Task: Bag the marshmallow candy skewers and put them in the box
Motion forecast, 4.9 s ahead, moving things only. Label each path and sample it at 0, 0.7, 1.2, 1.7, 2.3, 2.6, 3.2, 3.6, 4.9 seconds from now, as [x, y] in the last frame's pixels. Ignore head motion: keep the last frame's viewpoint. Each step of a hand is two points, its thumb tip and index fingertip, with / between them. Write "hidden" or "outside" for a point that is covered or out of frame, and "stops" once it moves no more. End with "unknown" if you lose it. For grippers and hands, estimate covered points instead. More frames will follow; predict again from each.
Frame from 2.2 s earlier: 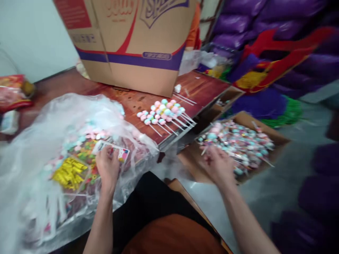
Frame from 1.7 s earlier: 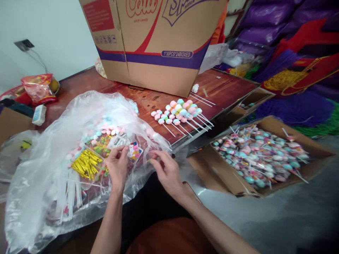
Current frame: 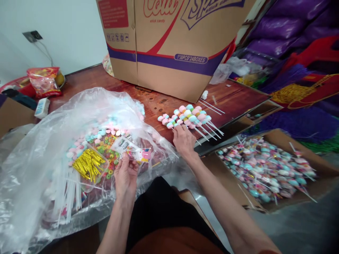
clear printed candy bag: [137, 154] [134, 156] [138, 159] [138, 162] [139, 163] [140, 162] [139, 161] [141, 162] [140, 165]
pastel marshmallow skewer: hidden [161, 161] [156, 165] [152, 167] [148, 168] [148, 167] [148, 166] [150, 169] [145, 170]
left hand: [127, 151]/[126, 157] [124, 153]/[125, 158] [129, 156]/[130, 158] [127, 157]/[128, 158] [138, 159]/[140, 158] [140, 158]/[143, 158] [137, 157]/[140, 159] [140, 159]/[143, 159] [138, 158]/[145, 160]
right hand: [175, 130]/[174, 132] [185, 172]/[180, 175] [176, 174]/[174, 178] [170, 178]/[168, 184] [165, 181]/[163, 188] [162, 179]/[160, 187] [165, 179]/[161, 184] [157, 181]/[151, 166] [157, 181]/[145, 171]

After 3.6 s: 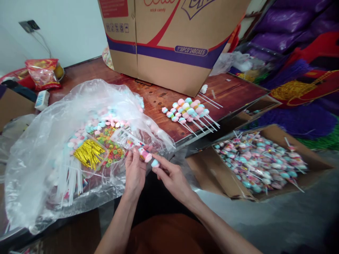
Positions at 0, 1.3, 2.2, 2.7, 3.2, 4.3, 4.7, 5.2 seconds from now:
pastel marshmallow skewer: [148, 157] [143, 158] [147, 158] [146, 157] [147, 156] [144, 157] [143, 158] [140, 158]
left hand: [138, 147]/[141, 148] [137, 146]/[143, 149] [139, 148]/[145, 151] [137, 147]/[145, 150] [141, 149]/[145, 151] [144, 151]/[143, 152] [141, 150]/[145, 152] [130, 148]/[139, 149]
right hand: [154, 168]/[149, 155] [153, 168]/[143, 159] [154, 165]/[147, 154] [159, 165]/[147, 158] [162, 165]/[148, 156] [156, 168]/[142, 160] [156, 170]/[152, 171] [155, 170]/[149, 171]

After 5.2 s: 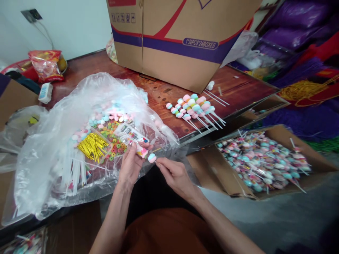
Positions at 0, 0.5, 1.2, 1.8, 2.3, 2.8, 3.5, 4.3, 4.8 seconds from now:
left hand: [135, 141]/[143, 143] [132, 141]/[143, 145] [131, 141]/[145, 148] [142, 146]/[149, 149] [133, 144]/[143, 145] [134, 143]/[138, 145] [134, 144]/[136, 145] [139, 144]/[143, 145] [142, 145]/[144, 146]
right hand: [159, 164]/[153, 165] [162, 162]/[159, 166] [160, 162]/[154, 164] [156, 164]/[151, 167] [153, 160]/[149, 165] [154, 163]/[150, 168] [150, 164]/[142, 157] [151, 159]/[149, 161] [151, 156]/[149, 155]

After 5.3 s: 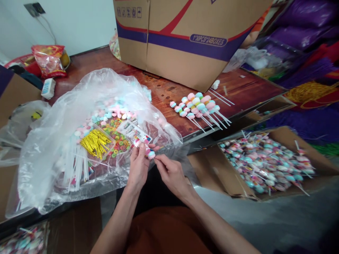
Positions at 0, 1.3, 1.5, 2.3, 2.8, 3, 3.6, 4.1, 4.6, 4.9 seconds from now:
clear printed candy bag: [141, 147] [144, 144] [149, 138] [151, 138] [147, 140] [147, 140] [145, 140] [146, 142] [146, 140] [149, 141]
pastel marshmallow skewer: [145, 150] [145, 145] [151, 140] [153, 140] [150, 142] [150, 141] [147, 143] [148, 144] [147, 143] [150, 143]
left hand: [145, 143]/[148, 145] [151, 146]/[153, 146] [149, 147]/[149, 145] [154, 147]/[154, 146] [154, 152]/[153, 153] [152, 152]/[153, 156] [149, 143]/[149, 144] [149, 143]/[146, 144] [154, 147]/[148, 139] [158, 148]/[149, 140]
right hand: [157, 160]/[152, 162] [157, 157]/[149, 148] [161, 153]/[156, 143] [161, 154]/[156, 154] [161, 152]/[156, 154] [159, 153]/[154, 154] [158, 157]/[151, 148] [158, 157]/[153, 151] [159, 156]/[152, 148] [160, 157]/[158, 159]

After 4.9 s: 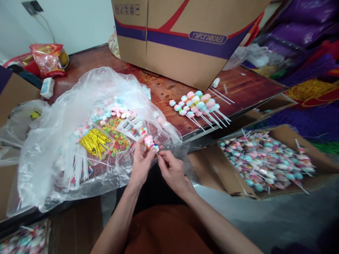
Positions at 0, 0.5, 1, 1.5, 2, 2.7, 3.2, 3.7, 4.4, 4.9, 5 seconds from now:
clear printed candy bag: [148, 140] [151, 139] [150, 139] [150, 139] [150, 139] [149, 140] [150, 140] [148, 142] [143, 141] [140, 137] [138, 135]
pastel marshmallow skewer: [149, 142] [152, 140] [151, 141] [151, 141] [151, 141] [150, 141] [151, 141] [149, 143] [144, 142] [141, 138] [139, 137]
left hand: [157, 147]/[149, 139] [151, 150]/[153, 149] [149, 149]/[152, 146] [149, 149]/[151, 149] [148, 148]/[151, 148] [148, 148]/[151, 148] [148, 149]/[151, 149] [148, 152]/[150, 152] [143, 145]/[143, 143] [150, 145]/[151, 146] [148, 145]/[151, 146]
right hand: [159, 156]/[157, 158] [161, 155]/[158, 155] [160, 156]/[156, 156] [160, 155]/[157, 156] [159, 155]/[157, 157] [159, 155]/[157, 156] [159, 157]/[156, 157] [160, 156]/[156, 159] [155, 156]/[150, 155] [152, 161]/[153, 170] [151, 160]/[152, 169]

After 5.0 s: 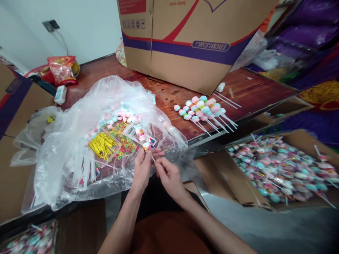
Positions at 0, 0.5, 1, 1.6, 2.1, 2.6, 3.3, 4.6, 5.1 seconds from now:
clear printed candy bag: [143, 139] [146, 144] [141, 149] [126, 148] [67, 165] [71, 162] [70, 161] [73, 155] [97, 145]
pastel marshmallow skewer: [144, 140] [148, 146] [142, 150] [128, 149] [68, 166] [71, 164] [71, 162] [74, 157] [98, 147]
gold twist tie: hidden hidden hidden hidden hidden hidden hidden [101, 144] [99, 160]
left hand: [153, 149]/[155, 150] [154, 160]/[155, 169] [143, 151]/[148, 151] [139, 156]/[144, 151] [78, 173]/[84, 169] [76, 171]/[82, 173] [78, 169]/[76, 172] [80, 165]/[80, 167] [99, 160]/[100, 160]
right hand: [156, 163]/[157, 172] [156, 160]/[158, 169] [153, 165]/[153, 172] [143, 163]/[144, 171] [108, 155]/[109, 160] [103, 145]/[103, 145] [103, 149]/[103, 149] [105, 143]/[103, 146] [105, 159]/[109, 161]

